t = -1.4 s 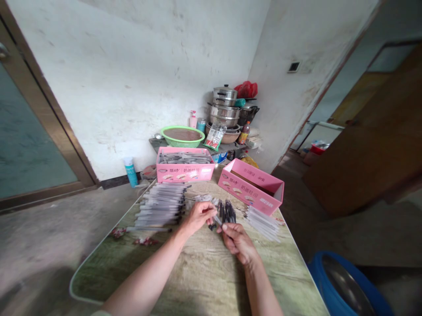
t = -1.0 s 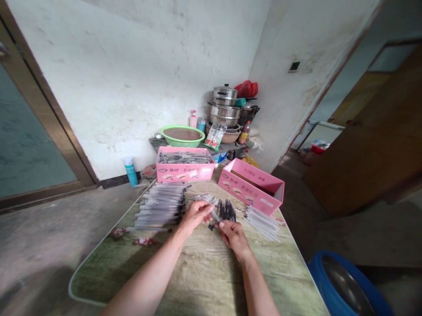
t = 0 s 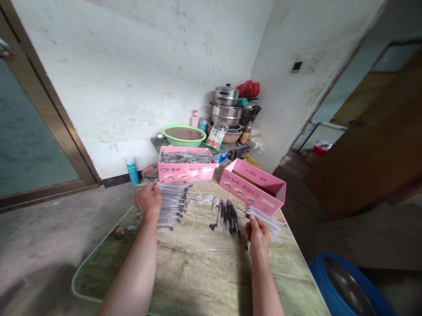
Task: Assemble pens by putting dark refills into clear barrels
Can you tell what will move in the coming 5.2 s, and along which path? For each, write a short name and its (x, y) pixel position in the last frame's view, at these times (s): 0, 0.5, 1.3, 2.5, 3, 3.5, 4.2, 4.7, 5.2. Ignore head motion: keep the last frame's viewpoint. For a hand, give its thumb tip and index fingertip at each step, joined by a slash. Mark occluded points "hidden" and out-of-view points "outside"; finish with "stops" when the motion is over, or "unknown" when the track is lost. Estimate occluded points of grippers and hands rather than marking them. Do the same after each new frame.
clear pen barrel: hidden hidden hidden (256, 220) (254, 220) (253, 219) (262, 219) (257, 218) (241, 219)
dark pen refill: hidden hidden hidden hidden hidden (221, 223) (227, 217) (231, 219) hidden
left hand: (157, 186)/(156, 183) (157, 188)/(154, 183) (216, 221)/(218, 223) (221, 219)/(222, 214) (220, 222)/(219, 222) (217, 219)/(217, 219) (217, 219)/(218, 222) (219, 220)/(221, 222) (215, 212)/(216, 210)

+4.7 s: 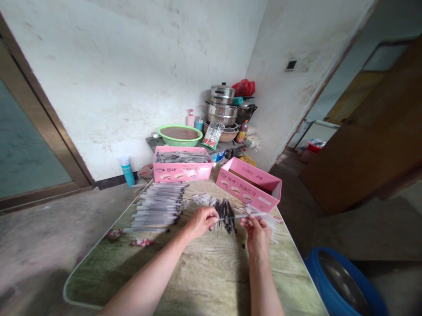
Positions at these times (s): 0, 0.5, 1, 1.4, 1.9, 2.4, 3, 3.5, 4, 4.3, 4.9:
clear pen barrel: (254, 216) (238, 218) (241, 218) (234, 216) (232, 216) (231, 216) (231, 216) (231, 217) (231, 217) (231, 217) (238, 217)
left hand: (216, 220)/(218, 222) (212, 211)/(213, 209) (208, 227)/(210, 225) (217, 217)/(215, 215) (219, 220)/(217, 218) (220, 220)/(217, 217) (220, 216)/(216, 222) (220, 217)/(216, 221) (221, 219)/(217, 219) (221, 220)/(217, 223) (207, 208)/(214, 202)
right hand: (250, 215)/(253, 218) (240, 216)/(240, 218) (243, 216)/(244, 218) (238, 216)/(240, 217) (236, 216)/(238, 216) (234, 216)/(236, 217) (234, 215)/(236, 218) (234, 215)/(237, 220) (234, 215)/(238, 221) (234, 215)/(236, 220) (239, 214)/(239, 217)

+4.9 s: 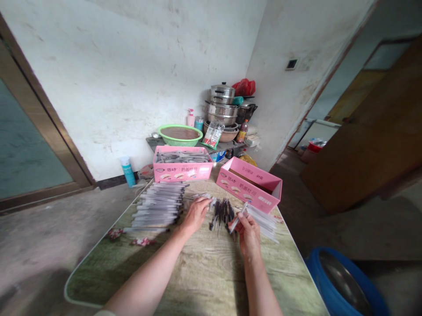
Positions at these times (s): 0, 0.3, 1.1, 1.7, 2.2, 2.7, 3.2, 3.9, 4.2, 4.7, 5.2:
clear pen barrel: (238, 217) (236, 218) (217, 217) (215, 218) (218, 217) (167, 190) (148, 185) (148, 184) hidden hidden hidden
clear pen barrel: hidden hidden hidden hidden hidden hidden hidden hidden (250, 235) (237, 228) (246, 218)
left hand: (207, 207)/(214, 202) (212, 214)/(215, 215) (206, 201)/(207, 199) (213, 206)/(211, 207) (216, 205)/(215, 205) (158, 181)/(158, 179) (145, 188)/(145, 187) (144, 190)/(144, 188) (166, 187)/(168, 181) (215, 219)/(214, 219) (212, 214)/(212, 217)
right hand: (239, 214)/(239, 217) (236, 214)/(235, 216) (220, 221)/(217, 229) (217, 222)/(216, 231) (223, 218)/(217, 225) (232, 214)/(224, 216) (253, 217)/(250, 217) (252, 227)/(253, 230) (253, 216)/(251, 222) (241, 212)/(240, 221) (254, 215)/(255, 217)

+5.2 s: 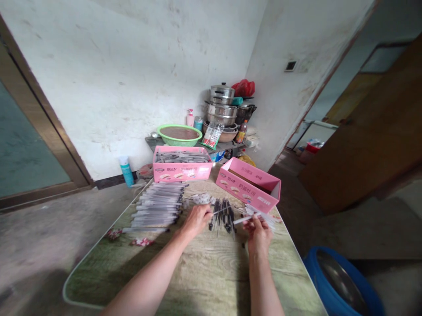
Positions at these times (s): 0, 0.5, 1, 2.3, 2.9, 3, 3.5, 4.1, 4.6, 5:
clear pen barrel: (246, 219) (259, 219) (248, 217) (243, 211) (226, 215) stops
dark pen refill: (219, 212) (221, 220) (226, 219) hidden hidden hidden hidden hidden hidden hidden
left hand: (212, 214)/(212, 218) (214, 219)/(214, 223) (216, 219)/(218, 222) (214, 220)/(213, 222) (214, 207)/(213, 211) (214, 207)/(213, 211) (214, 207)/(213, 211) (215, 208)/(213, 212) (215, 210)/(214, 210) (215, 212)/(214, 208)
right hand: (254, 215)/(255, 217) (266, 218)/(270, 222) (254, 215)/(257, 219) (247, 217)/(248, 216) (237, 218)/(237, 219) (237, 217)/(237, 219) (237, 218)/(237, 219) (236, 218)/(236, 219) stops

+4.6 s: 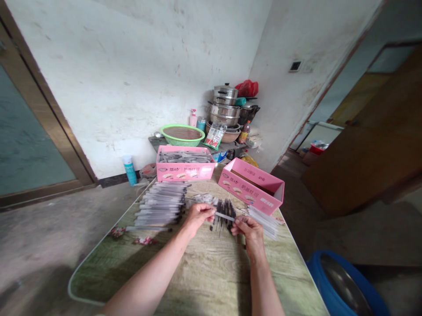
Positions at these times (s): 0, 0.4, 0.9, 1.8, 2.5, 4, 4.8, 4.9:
clear pen barrel: (226, 217) (226, 217) (226, 217) (227, 218) (228, 219) (232, 230) (220, 220) (220, 221)
right hand: (237, 220)/(236, 220) (236, 220)/(235, 221) (237, 219)/(235, 221) (237, 219)/(236, 221) (238, 219)/(239, 222) (233, 220)/(231, 224) (223, 224)/(223, 238) (223, 224)/(222, 237)

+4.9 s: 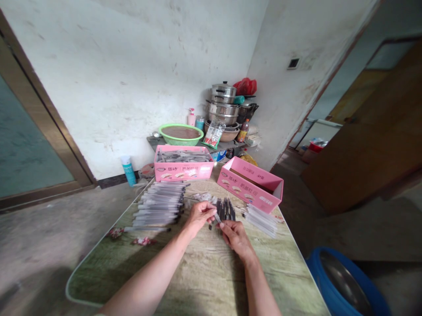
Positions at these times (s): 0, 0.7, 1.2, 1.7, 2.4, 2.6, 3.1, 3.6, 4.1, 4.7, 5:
clear pen barrel: (219, 219) (217, 216) (150, 183) (149, 185) hidden hidden hidden hidden hidden hidden hidden
clear pen barrel: hidden hidden hidden hidden (252, 223) (249, 223) (248, 222) (251, 216) (260, 218) stops
left hand: (219, 210)/(217, 210) (207, 197)/(207, 196) (145, 183)/(145, 180) (146, 188)/(143, 187) (213, 214)/(216, 217) (218, 224)/(218, 224) (213, 224)/(213, 225) (218, 220)/(217, 218) (216, 215)/(216, 216) stops
right hand: (222, 223)/(221, 236) (228, 217)/(220, 226) (234, 216)/(226, 219) (258, 222)/(257, 222) (255, 214)/(254, 222) (252, 215)/(254, 225) (252, 214)/(252, 220) (254, 215)/(254, 213) (263, 217)/(265, 217) (258, 215)/(260, 217) (257, 215)/(259, 216)

